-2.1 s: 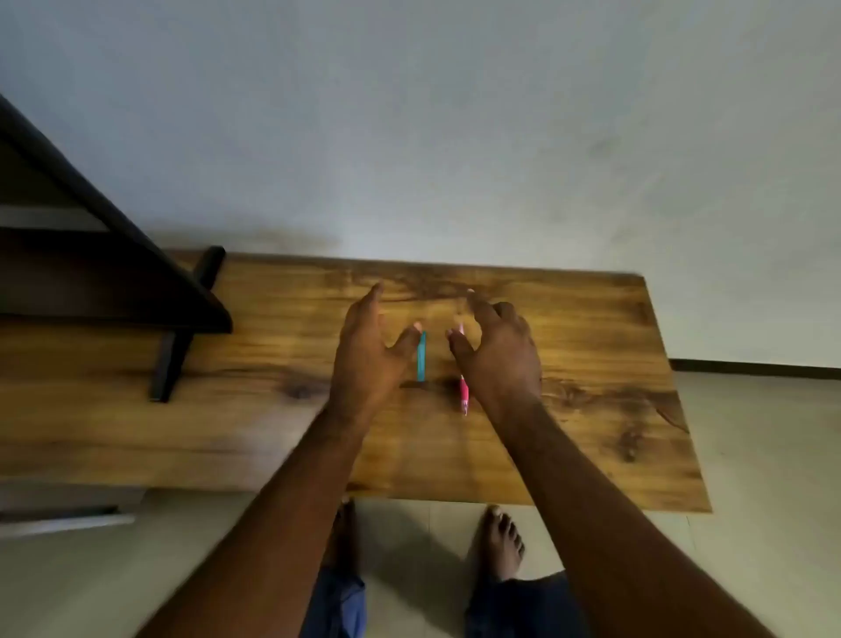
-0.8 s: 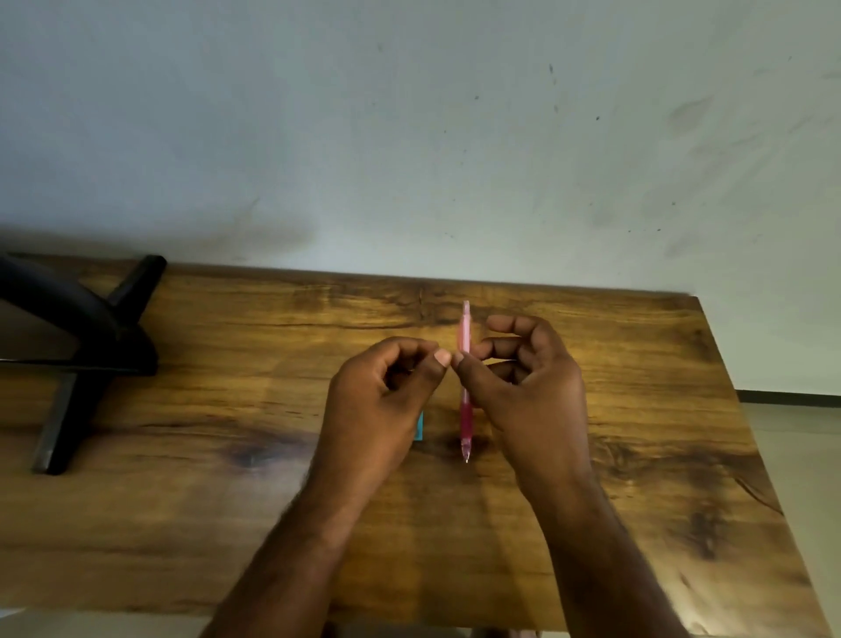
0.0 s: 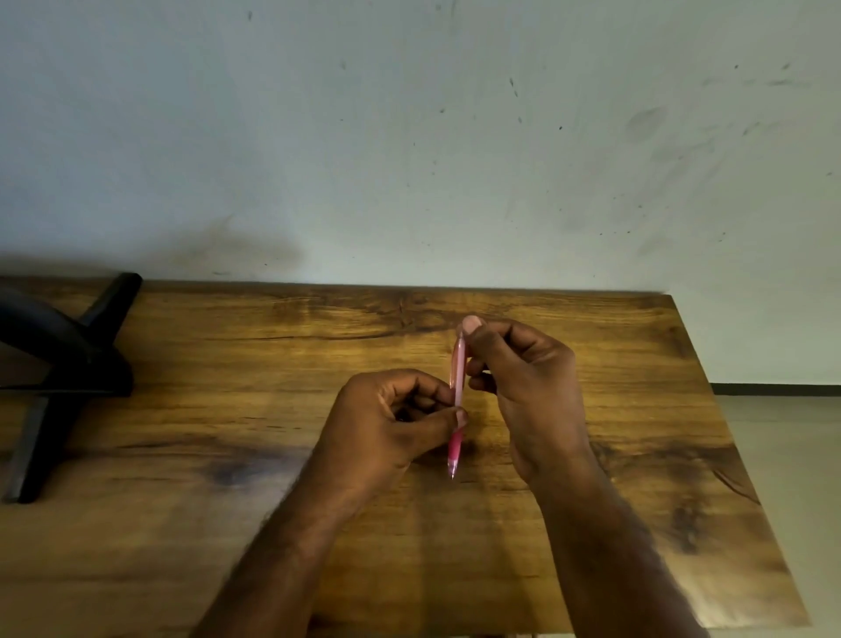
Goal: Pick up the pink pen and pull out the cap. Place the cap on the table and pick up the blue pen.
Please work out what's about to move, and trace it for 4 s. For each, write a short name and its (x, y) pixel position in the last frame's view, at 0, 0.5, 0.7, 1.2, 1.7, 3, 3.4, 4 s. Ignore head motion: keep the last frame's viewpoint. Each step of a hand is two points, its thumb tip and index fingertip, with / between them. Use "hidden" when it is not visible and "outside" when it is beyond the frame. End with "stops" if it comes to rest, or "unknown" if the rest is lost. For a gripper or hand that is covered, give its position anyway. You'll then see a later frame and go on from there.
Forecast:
pink mechanical pencil: (457, 397) (458, 403) (452, 402) (445, 409) (445, 407) (458, 421) (457, 420) (448, 412)
small pink pencil cap: (464, 330) (463, 334) (460, 332) hidden hidden (483, 381) stops
tiny white pencil eraser: hidden hidden hidden (455, 339) (449, 338) hidden hidden (498, 384)
left hand: (457, 418)/(457, 406) (458, 422)/(458, 409) (454, 420)/(452, 405) (449, 427)/(441, 415) (448, 422)/(438, 410) (464, 436)/(453, 423) (464, 432)/(453, 423) (452, 423)/(444, 413)
right hand: (471, 322)/(462, 338) (470, 322)/(462, 338) (467, 320)/(456, 337) (493, 315)/(484, 333) (476, 362)/(496, 387) (496, 325)/(498, 345) (492, 365)/(511, 389) (499, 332)/(496, 352)

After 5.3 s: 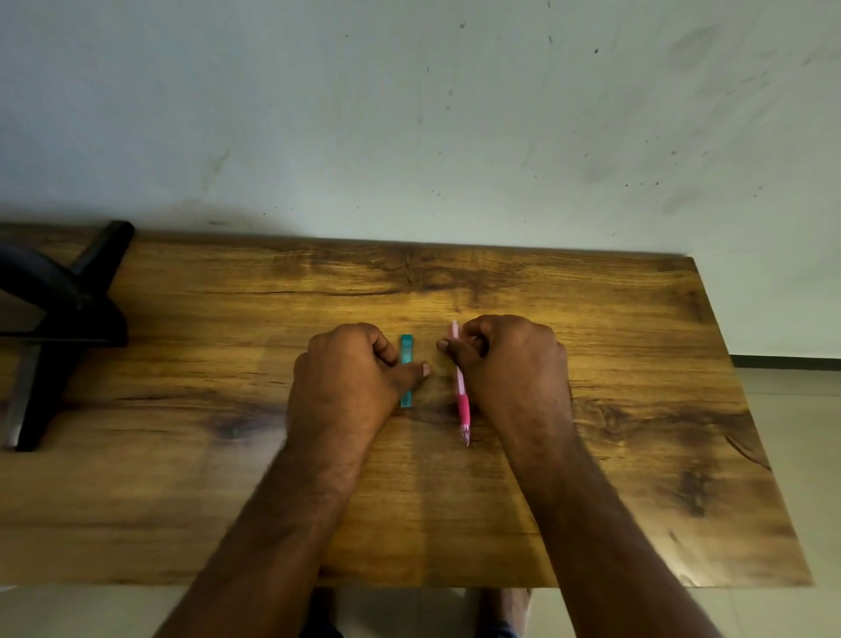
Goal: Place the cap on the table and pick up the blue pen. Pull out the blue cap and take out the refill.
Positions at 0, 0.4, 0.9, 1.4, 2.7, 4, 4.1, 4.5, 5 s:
teal lead refill case: (406, 372) (409, 356) (428, 339) (427, 345) (402, 332) (388, 295) (387, 296) (371, 296) (382, 322)
small teal case cap: (407, 339) (418, 336) (447, 313) (448, 319) (434, 314) (414, 358) stops
thin pencil lead: hidden hidden hidden hidden hidden hidden hidden (428, 313) (443, 322)
left hand: (428, 360)/(399, 363) (421, 361)/(404, 361) (444, 338)/(429, 322) (451, 349)/(434, 333) (419, 337)/(408, 312) (390, 292)/(373, 260) (390, 293)/(371, 261) (369, 289)/(361, 266) (379, 309)/(373, 306)
right hand: (444, 331)/(460, 330) (452, 305)/(457, 312) (453, 309)/(458, 301) (455, 311)/(462, 303) (443, 313)/(441, 302) (419, 322)/(426, 308) (420, 322)/(428, 308) (441, 317)/(459, 293) (462, 327)/(476, 298)

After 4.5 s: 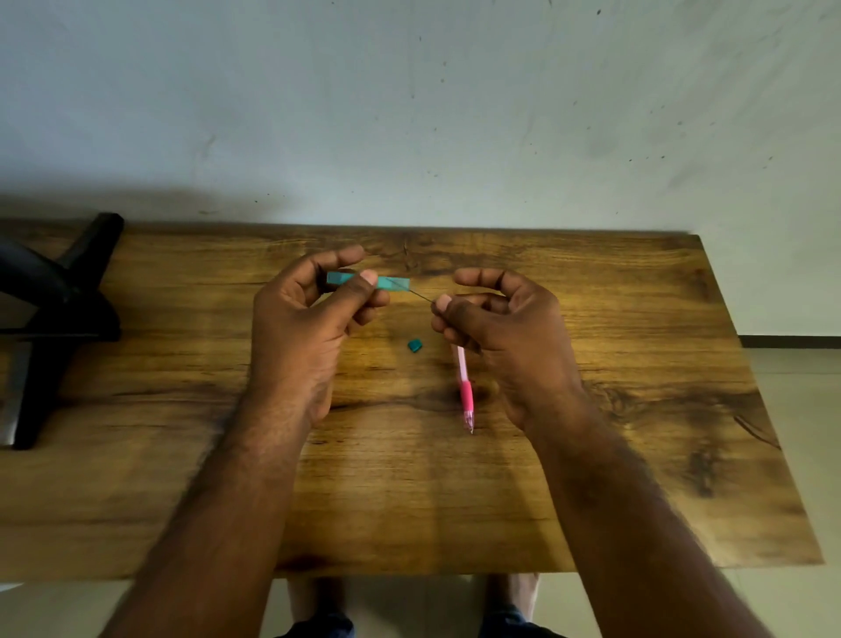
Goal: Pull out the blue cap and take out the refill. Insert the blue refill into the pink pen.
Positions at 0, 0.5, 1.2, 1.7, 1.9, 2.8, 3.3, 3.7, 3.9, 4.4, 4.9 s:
pink mechanical pencil: (464, 371) (464, 371) (464, 371) (464, 371) (464, 371) (464, 371) (472, 369) (489, 311) (476, 299) (452, 287) (448, 293)
teal lead refill case: (368, 281) (381, 308) (413, 315) stops
thin pencil lead: (427, 299) (444, 307) (447, 294) (431, 299) (441, 295) (469, 279) (527, 266) (532, 252) (524, 233) (495, 242) (486, 245)
left hand: (366, 275)/(357, 252) (378, 296)/(371, 293) (398, 297)/(386, 281) (411, 292)/(374, 236) (423, 302)/(390, 243) (430, 290)/(419, 260) (490, 343)/(449, 363) (478, 320)/(463, 318) (458, 310)/(447, 303) (451, 304)/(436, 301) (454, 304)/(434, 302)
right hand: (441, 302)/(459, 277) (462, 312)/(476, 282) (460, 296)/(484, 258) (449, 299)/(496, 219) (461, 281)/(513, 213) (485, 273)/(480, 276) (531, 264)/(529, 272) (545, 246)/(538, 251) (533, 233)/(523, 238) (513, 238)/(503, 242) (488, 255)/(488, 257)

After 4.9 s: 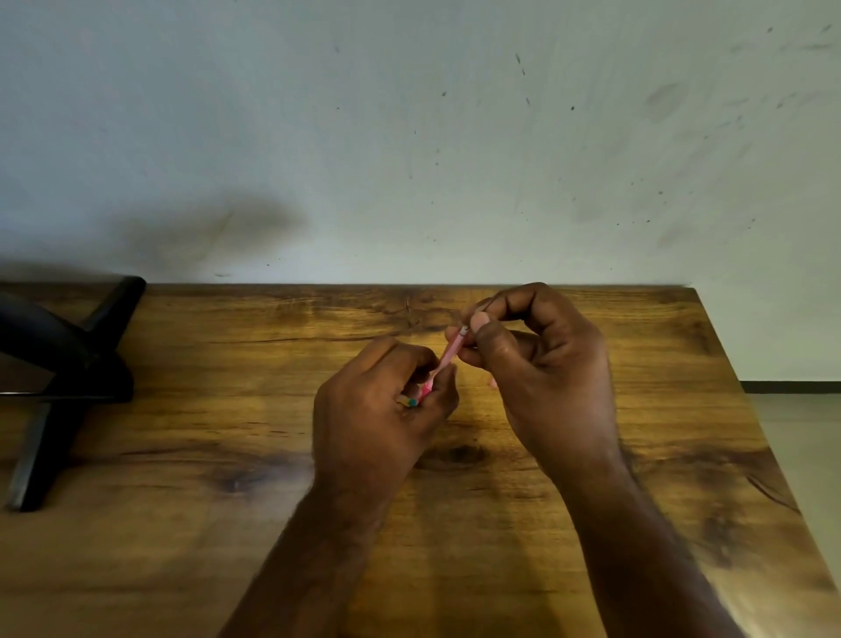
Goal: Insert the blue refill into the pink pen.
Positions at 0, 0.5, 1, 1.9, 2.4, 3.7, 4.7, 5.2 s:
pink mechanical pencil: (439, 367) (434, 363) (425, 358) (419, 359) (416, 359) (424, 365) stops
tiny white pencil eraser: (511, 385) (511, 385) (511, 385) (511, 385) (511, 385) hidden (482, 335) (488, 331)
left hand: (451, 366)/(433, 363) (442, 364)/(427, 353) (439, 363)/(424, 343) (436, 362)/(421, 344) (431, 362)/(418, 346) (440, 369)/(428, 352) stops
right hand: (482, 320)/(482, 322) (503, 320)/(497, 324) (509, 334)/(501, 306) (499, 349)/(491, 309) (546, 338)/(537, 308) (502, 336)/(507, 322) (494, 339)/(504, 320) (507, 357)/(506, 344)

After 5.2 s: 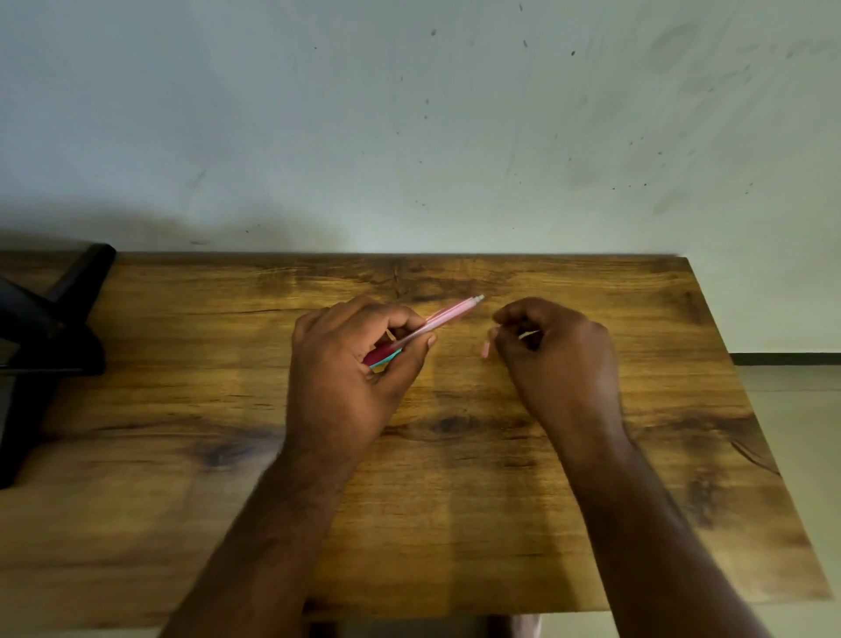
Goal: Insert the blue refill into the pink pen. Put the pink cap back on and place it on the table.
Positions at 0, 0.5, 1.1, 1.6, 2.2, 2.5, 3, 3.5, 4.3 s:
pink mechanical pencil: (414, 335) (411, 333) (415, 335) (413, 335) (414, 338) (428, 326) (455, 338) (460, 372) (465, 378)
small pink pencil cap: (485, 349) (484, 308) (488, 290) (481, 296) (476, 300) (468, 272) (472, 270) (448, 310) (449, 308)
left hand: (429, 337)/(417, 324) (426, 335)/(413, 320) (432, 335)/(417, 322) (432, 335)/(417, 322) (432, 335)/(417, 325) (431, 324)/(423, 323) (426, 323)/(431, 331) (379, 326)/(374, 316) (374, 328)/(376, 326)
right hand: (498, 327)/(497, 313) (496, 314)/(488, 301) (504, 292)/(501, 275) (495, 298)/(492, 280) (491, 302)/(486, 282) (459, 318)/(454, 300) (457, 312)/(459, 320) (445, 340)/(454, 335) (406, 357)/(413, 333)

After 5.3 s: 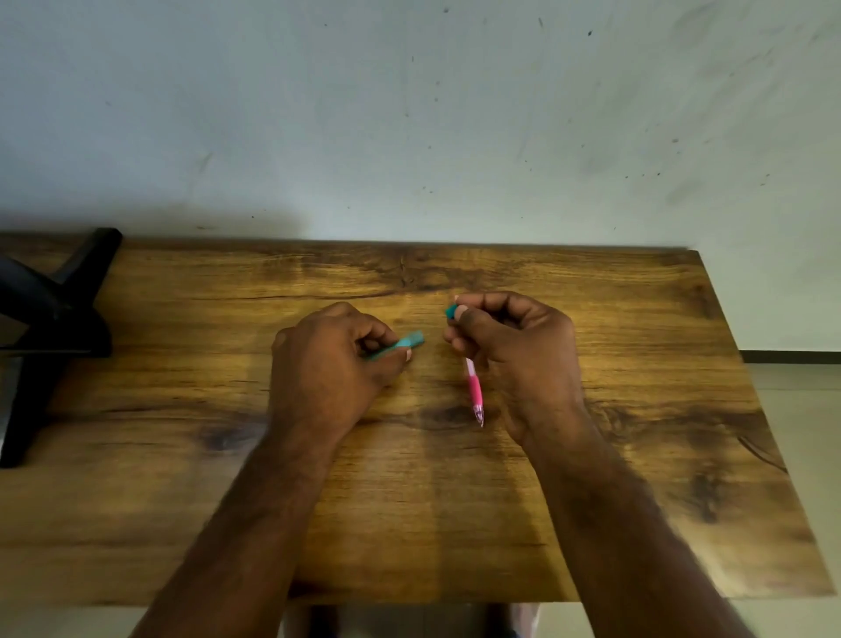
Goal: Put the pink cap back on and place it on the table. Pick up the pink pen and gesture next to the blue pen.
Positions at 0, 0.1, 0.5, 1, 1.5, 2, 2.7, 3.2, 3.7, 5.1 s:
pink mechanical pencil: (470, 367) (470, 367) (470, 367) (470, 367) (470, 367) (470, 367) (462, 335) (490, 314) (525, 321) (534, 318)
small pink pencil cap: (456, 296) (456, 296) hidden hidden hidden hidden (456, 300) (526, 254) (586, 281) (595, 286)
teal lead refill case: (396, 347) (403, 340) (410, 329) (410, 332) (408, 335) (420, 331) (417, 355) (416, 365) stops
small teal case cap: (452, 312) (453, 310) (447, 307) (446, 310) (444, 317) (438, 310) (418, 330) stops
left hand: (416, 347)/(400, 335) (425, 343)/(408, 330) (428, 335)/(408, 318) (425, 336)/(408, 319) (424, 339)/(408, 321) (435, 335)/(416, 325) (440, 341)/(399, 310) (417, 311)/(404, 302) (407, 307)/(410, 299) (412, 311)/(411, 312)
right hand: (460, 313)/(462, 303) (463, 310)/(462, 301) (459, 309)/(459, 298) (455, 309)/(457, 300) (454, 316)/(456, 306) (447, 317)/(446, 297) (457, 333)/(462, 302) (496, 290)/(483, 278) (592, 264)/(561, 304) (600, 269)/(568, 303)

